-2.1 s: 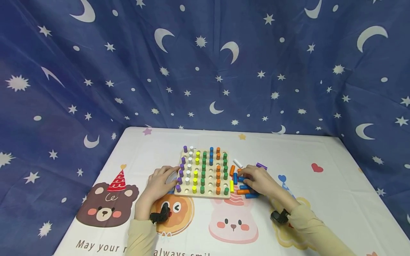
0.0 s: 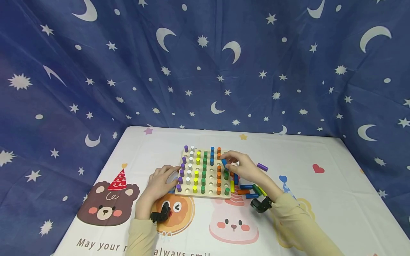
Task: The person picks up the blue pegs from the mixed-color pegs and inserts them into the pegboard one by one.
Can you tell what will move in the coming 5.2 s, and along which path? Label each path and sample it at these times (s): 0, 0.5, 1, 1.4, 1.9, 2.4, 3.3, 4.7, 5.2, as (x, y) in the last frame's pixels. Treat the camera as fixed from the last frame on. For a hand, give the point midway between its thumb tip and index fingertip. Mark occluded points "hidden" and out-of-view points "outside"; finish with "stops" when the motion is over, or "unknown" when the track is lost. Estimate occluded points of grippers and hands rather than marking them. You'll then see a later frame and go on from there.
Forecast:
blue peg: (225, 163) (217, 162) (215, 163) (214, 163) (213, 164) stops
right hand: (222, 162) (215, 162) (213, 163) (212, 164) (211, 166) (210, 166) (215, 163) (235, 176) (235, 177)

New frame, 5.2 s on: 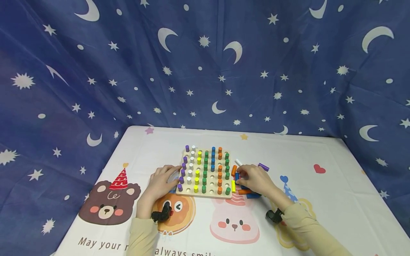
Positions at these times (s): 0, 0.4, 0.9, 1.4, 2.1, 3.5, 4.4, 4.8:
blue peg: (237, 177) (237, 176) (238, 177) (238, 177) (238, 177) (235, 173) (220, 171) (217, 170)
right hand: (236, 177) (235, 177) (235, 178) (235, 178) (236, 178) (233, 172) (219, 170) (215, 170)

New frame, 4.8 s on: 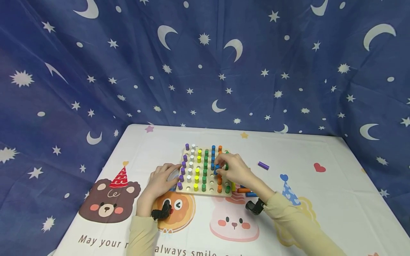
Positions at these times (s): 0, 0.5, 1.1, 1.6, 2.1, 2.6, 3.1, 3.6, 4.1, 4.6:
right hand: (215, 169) (212, 170) (211, 172) (210, 172) (210, 172) (213, 171) (220, 171) (230, 175) (240, 180) (244, 184)

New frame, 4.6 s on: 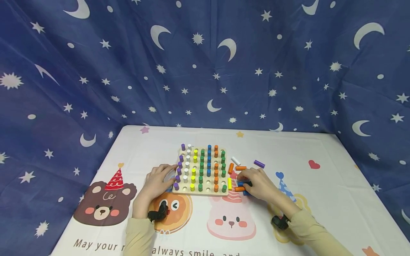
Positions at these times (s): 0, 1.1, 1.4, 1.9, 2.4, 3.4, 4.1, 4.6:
blue peg: (242, 184) (241, 180) (240, 177) (237, 175) (233, 174) (220, 174) (212, 175) (210, 176)
right hand: (240, 183) (238, 179) (237, 176) (236, 175) (231, 174) (217, 174) (210, 176) (208, 176)

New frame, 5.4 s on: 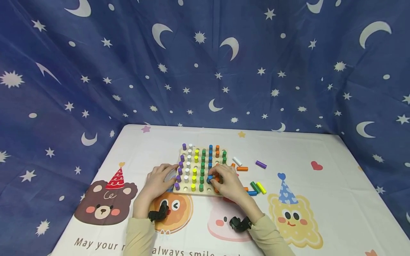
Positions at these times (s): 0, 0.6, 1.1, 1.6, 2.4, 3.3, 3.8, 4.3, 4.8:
right hand: (209, 177) (209, 178) (208, 178) (208, 178) (209, 178) (234, 181) (244, 189) (246, 194) (246, 195)

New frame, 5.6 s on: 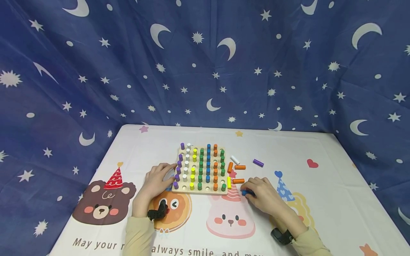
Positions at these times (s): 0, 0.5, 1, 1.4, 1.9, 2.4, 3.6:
blue peg: (246, 193) (241, 190) (231, 188) (222, 185) (213, 186) (210, 184) (209, 185)
right hand: (242, 193) (238, 190) (229, 189) (220, 187) (211, 187) (209, 184) (207, 185)

